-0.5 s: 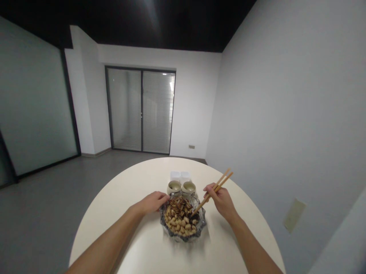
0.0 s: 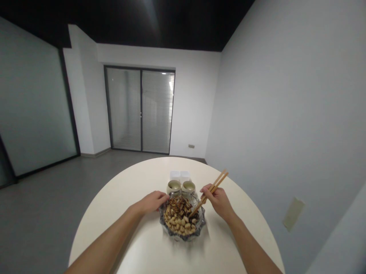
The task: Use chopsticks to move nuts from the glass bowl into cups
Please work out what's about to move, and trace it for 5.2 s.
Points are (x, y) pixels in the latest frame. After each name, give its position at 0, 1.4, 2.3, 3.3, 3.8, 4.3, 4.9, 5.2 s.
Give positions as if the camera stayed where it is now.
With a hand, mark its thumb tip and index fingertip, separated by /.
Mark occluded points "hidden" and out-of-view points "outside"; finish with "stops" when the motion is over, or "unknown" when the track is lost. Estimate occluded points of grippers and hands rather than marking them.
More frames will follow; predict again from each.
right hand: (203, 187)/(201, 193) (196, 185)/(193, 187) (201, 189)/(199, 194) (201, 185)/(198, 183) (195, 188)/(191, 186) (200, 187)/(196, 185) stops

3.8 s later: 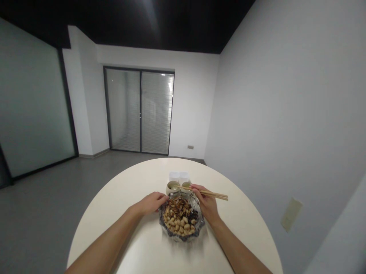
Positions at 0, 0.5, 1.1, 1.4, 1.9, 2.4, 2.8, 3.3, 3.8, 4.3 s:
pair of wooden chopsticks: (202, 192) (206, 191) (207, 191) (207, 190) (205, 191) (202, 192) (206, 191) (202, 189) (210, 193) (209, 193)
right hand: (194, 189)/(191, 186) (199, 188)/(196, 186) (199, 188)/(195, 186) (200, 186)/(196, 184) (197, 188)/(195, 187) (195, 190)/(192, 188) (198, 187)/(195, 185) (194, 186)/(191, 185) (204, 186)/(199, 192) (202, 189)/(198, 193)

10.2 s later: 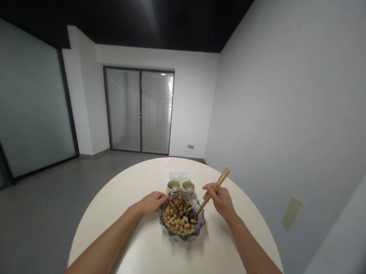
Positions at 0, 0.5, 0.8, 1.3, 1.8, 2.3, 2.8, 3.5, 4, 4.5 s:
pair of wooden chopsticks: (213, 192) (205, 178) (192, 170) (205, 176) (213, 199) (216, 200) (215, 201) (214, 199) stops
right hand: (206, 186)/(202, 190) (199, 172)/(196, 175) (186, 167)/(183, 170) (197, 173)/(194, 177) (203, 190)/(202, 205) (211, 189)/(207, 203) (210, 189)/(206, 205) (209, 188)/(205, 205) (212, 186)/(206, 201) (214, 185)/(206, 200)

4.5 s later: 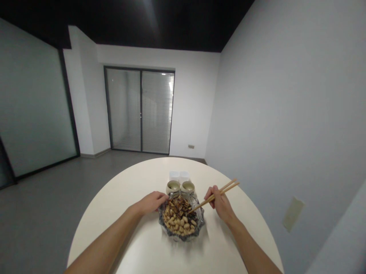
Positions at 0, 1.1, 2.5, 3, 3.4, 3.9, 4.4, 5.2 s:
pair of wooden chopsticks: (214, 197) (214, 196) (201, 196) (216, 196) (215, 198) (213, 199) (214, 197) (206, 192)
right hand: (214, 185)/(206, 200) (213, 184)/(205, 197) (192, 189)/(187, 193) (213, 186)/(205, 198) (213, 187)/(206, 201) (209, 189)/(203, 203) (213, 186)/(207, 199) (200, 184)/(193, 190)

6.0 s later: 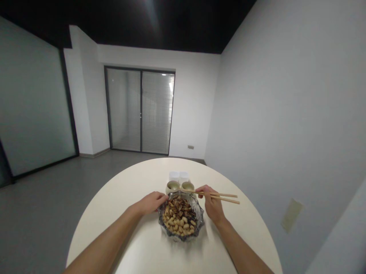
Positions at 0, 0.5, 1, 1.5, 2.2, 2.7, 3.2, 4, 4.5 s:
pair of wooden chopsticks: (210, 195) (218, 199) (217, 199) (219, 198) (202, 196) (204, 196) (220, 199) (213, 204) (213, 204)
right hand: (204, 187)/(196, 194) (212, 191)/(208, 203) (210, 192)/(205, 203) (216, 189)/(207, 197) (195, 189)/(189, 193) (196, 189)/(191, 193) (216, 191)/(209, 203) (202, 199)/(201, 209) (201, 199)/(204, 209)

